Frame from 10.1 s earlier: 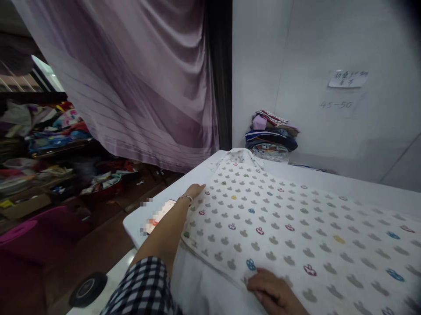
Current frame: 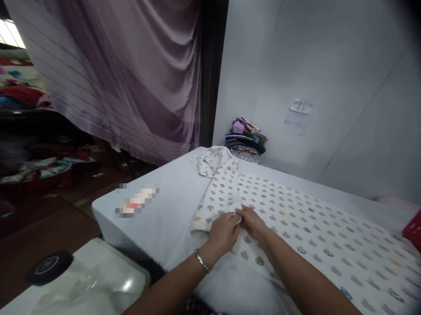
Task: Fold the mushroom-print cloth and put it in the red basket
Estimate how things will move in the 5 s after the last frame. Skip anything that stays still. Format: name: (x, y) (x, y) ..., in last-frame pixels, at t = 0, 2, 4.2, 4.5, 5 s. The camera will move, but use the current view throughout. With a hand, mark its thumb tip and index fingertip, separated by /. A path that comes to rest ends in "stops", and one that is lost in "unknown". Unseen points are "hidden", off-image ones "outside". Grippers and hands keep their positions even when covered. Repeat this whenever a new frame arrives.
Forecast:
white mushroom-print cloth: (299, 232) (358, 250) (292, 150) (268, 193) (271, 211)
left hand: (236, 226)/(240, 223) (294, 290)/(298, 301) (232, 116)/(228, 115) (215, 207)/(218, 205) (198, 237)/(205, 233)

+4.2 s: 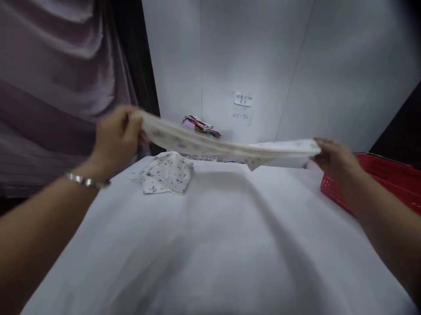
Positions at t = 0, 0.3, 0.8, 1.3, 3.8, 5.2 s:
white mushroom-print cloth: (227, 149) (223, 195) (228, 214) (226, 221) (225, 214) (226, 218)
left hand: (140, 121)/(142, 119) (162, 236)/(168, 230) (140, 289)/(153, 275) (173, 250)/(175, 238) (177, 248)/(179, 228) unknown
right hand: (314, 145)/(314, 142) (287, 219)/(285, 218) (316, 251)/(310, 249) (290, 240)/(287, 229) (242, 202)/(239, 204) (261, 175)/(259, 175)

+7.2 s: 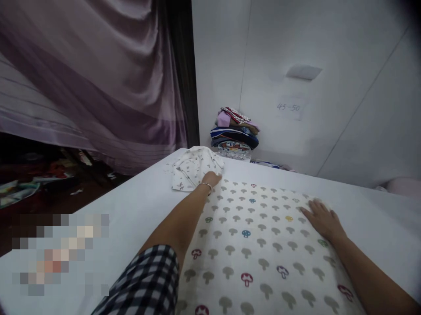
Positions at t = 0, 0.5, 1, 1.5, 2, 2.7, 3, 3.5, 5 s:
white mushroom-print cloth: (260, 240) (261, 240) (262, 242) (260, 243) (261, 241) (265, 261) (265, 266) (264, 265) (262, 260)
left hand: (221, 175)/(215, 178) (219, 178)/(217, 174) (217, 176)/(215, 177) (219, 189)/(217, 180) (210, 223)/(209, 207) outside/(190, 283) outside outside/(174, 306) outside/(172, 301)
right hand: (304, 210)/(309, 202) (303, 209)/(309, 201) (303, 208)/(310, 201) (305, 208)/(311, 202) (328, 242)/(328, 226) outside outside outside outside

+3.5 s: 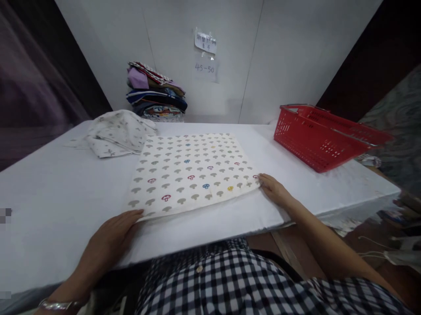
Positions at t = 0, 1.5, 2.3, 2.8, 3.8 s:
left hand: (137, 226)/(141, 215) (122, 236)/(139, 215) (123, 209)/(129, 203) (126, 221)/(132, 212) (118, 238)/(135, 220)

